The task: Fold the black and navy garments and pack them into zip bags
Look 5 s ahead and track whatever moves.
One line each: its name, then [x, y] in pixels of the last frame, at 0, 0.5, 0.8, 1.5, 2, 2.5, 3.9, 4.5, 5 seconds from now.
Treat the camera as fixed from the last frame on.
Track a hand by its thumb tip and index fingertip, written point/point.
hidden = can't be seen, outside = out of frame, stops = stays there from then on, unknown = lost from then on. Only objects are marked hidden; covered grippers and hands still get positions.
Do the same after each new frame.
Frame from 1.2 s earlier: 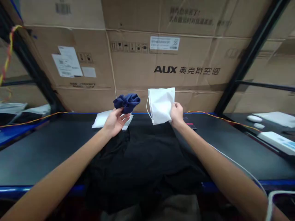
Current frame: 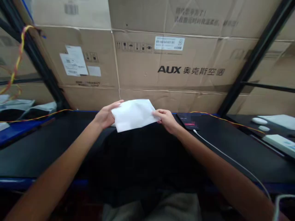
white translucent zip bag: [135, 115] [142, 110] [142, 113] [121, 116] [118, 116] stops
navy garment: hidden [153, 123] [153, 123] [152, 113] [156, 108] [129, 133] [130, 146] [144, 154] [146, 148]
left hand: [122, 106]/[126, 103] [116, 107]/[114, 105] [129, 114]/[126, 116] [116, 113]/[111, 106] [141, 120]/[142, 117] [129, 121]/[127, 118] [136, 127]/[136, 130] [138, 141]/[139, 134] [137, 126]/[134, 122]
right hand: [152, 111]/[154, 115] [155, 109]/[157, 113] [156, 108]/[157, 109] [159, 110]/[159, 108] [169, 99]/[170, 96] [165, 133]/[159, 128] [159, 144]/[149, 135] [167, 140]/[164, 134] [167, 119]/[169, 117]

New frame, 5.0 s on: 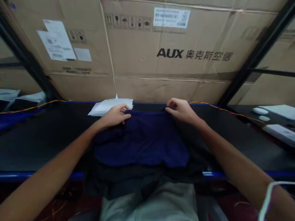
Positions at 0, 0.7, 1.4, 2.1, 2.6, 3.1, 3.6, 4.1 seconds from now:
navy garment: [143, 140] [142, 132] [141, 125] [145, 148] [144, 148] [146, 147] [147, 139] [149, 138]
left hand: [134, 117]/[131, 113] [115, 143]/[118, 137] [113, 126]/[114, 124] [115, 152]/[120, 138] [119, 152]/[126, 133] [147, 136]/[146, 120] [148, 129]/[149, 116] [141, 115]/[142, 106]
right hand: [166, 109]/[168, 108] [174, 136]/[167, 138] [175, 118]/[166, 117] [173, 150]/[169, 146] [154, 144]/[148, 126] [152, 127]/[152, 115] [148, 141]/[146, 119] [165, 113]/[163, 109]

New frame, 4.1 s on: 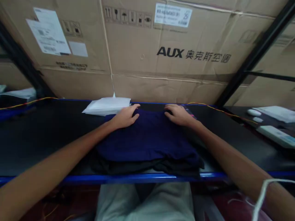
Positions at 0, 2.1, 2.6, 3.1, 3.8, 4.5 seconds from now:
navy garment: [147, 138] [144, 127] [151, 129] [132, 123] [146, 123] [150, 119]
left hand: [140, 115]/[141, 106] [129, 109]/[125, 108] [134, 122]/[129, 118] [123, 115]/[120, 104] [139, 122]/[138, 113] [152, 143]/[159, 126]
right hand: [164, 113]/[162, 109] [166, 129]/[162, 124] [167, 130]/[162, 125] [166, 120]/[164, 117] [163, 122]/[161, 121] [157, 118]/[152, 108]

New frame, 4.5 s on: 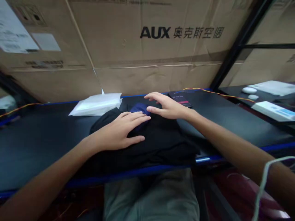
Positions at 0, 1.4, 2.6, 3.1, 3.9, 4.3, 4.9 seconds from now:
white translucent zip bag: [97, 104] hidden [99, 127] [110, 131] [115, 131] stops
navy garment: [140, 112] [141, 108] [139, 104] [146, 105] [144, 110] stops
right hand: [148, 110]/[142, 100] [146, 114]/[143, 112] [140, 110]/[138, 102] [147, 107]/[143, 101] [148, 112]/[142, 106] stops

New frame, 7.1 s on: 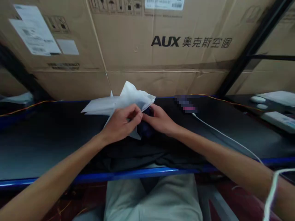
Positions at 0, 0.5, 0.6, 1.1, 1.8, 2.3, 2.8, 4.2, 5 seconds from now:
white translucent zip bag: [131, 101] [134, 117] [134, 122] [133, 118] [133, 125] [136, 124] [135, 106] [144, 102] [138, 102]
navy garment: [146, 125] [143, 117] [142, 115] [138, 105] [137, 118] hidden hidden hidden hidden
left hand: [143, 116]/[140, 121] [146, 108]/[140, 114] [147, 110]/[142, 115] [137, 103]/[134, 108] [126, 99]/[127, 98] [132, 105]/[122, 107] [127, 100]/[119, 96] [112, 86]/[117, 97] [121, 97]/[117, 100]
right hand: [138, 114]/[136, 108] [136, 116]/[134, 115] [136, 116]/[134, 112] [146, 102]/[148, 107] [148, 115]/[140, 101] [148, 97]/[143, 98] [146, 104]/[145, 102] [155, 97]/[154, 95] [152, 98]/[151, 97]

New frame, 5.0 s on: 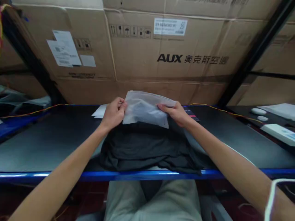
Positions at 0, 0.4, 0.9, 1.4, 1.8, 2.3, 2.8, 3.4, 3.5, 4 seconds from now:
white translucent zip bag: [146, 109] [148, 117] [140, 111] [156, 108] [153, 108] stops
left hand: [130, 104]/[127, 106] [143, 113]/[140, 111] [136, 109]/[133, 106] [143, 125]/[142, 119] [143, 134]/[142, 127] [141, 123]/[139, 119] [138, 120]/[139, 119] [133, 174]/[133, 161] [134, 163]/[133, 155] [121, 128]/[116, 124]
right hand: [157, 106]/[156, 105] [154, 112]/[153, 111] [152, 114]/[150, 113] [165, 108]/[165, 105] [165, 113]/[166, 104] [169, 122]/[170, 117] [173, 123]/[168, 113] [178, 175]/[174, 163] [178, 168]/[177, 159] [174, 135]/[171, 130]

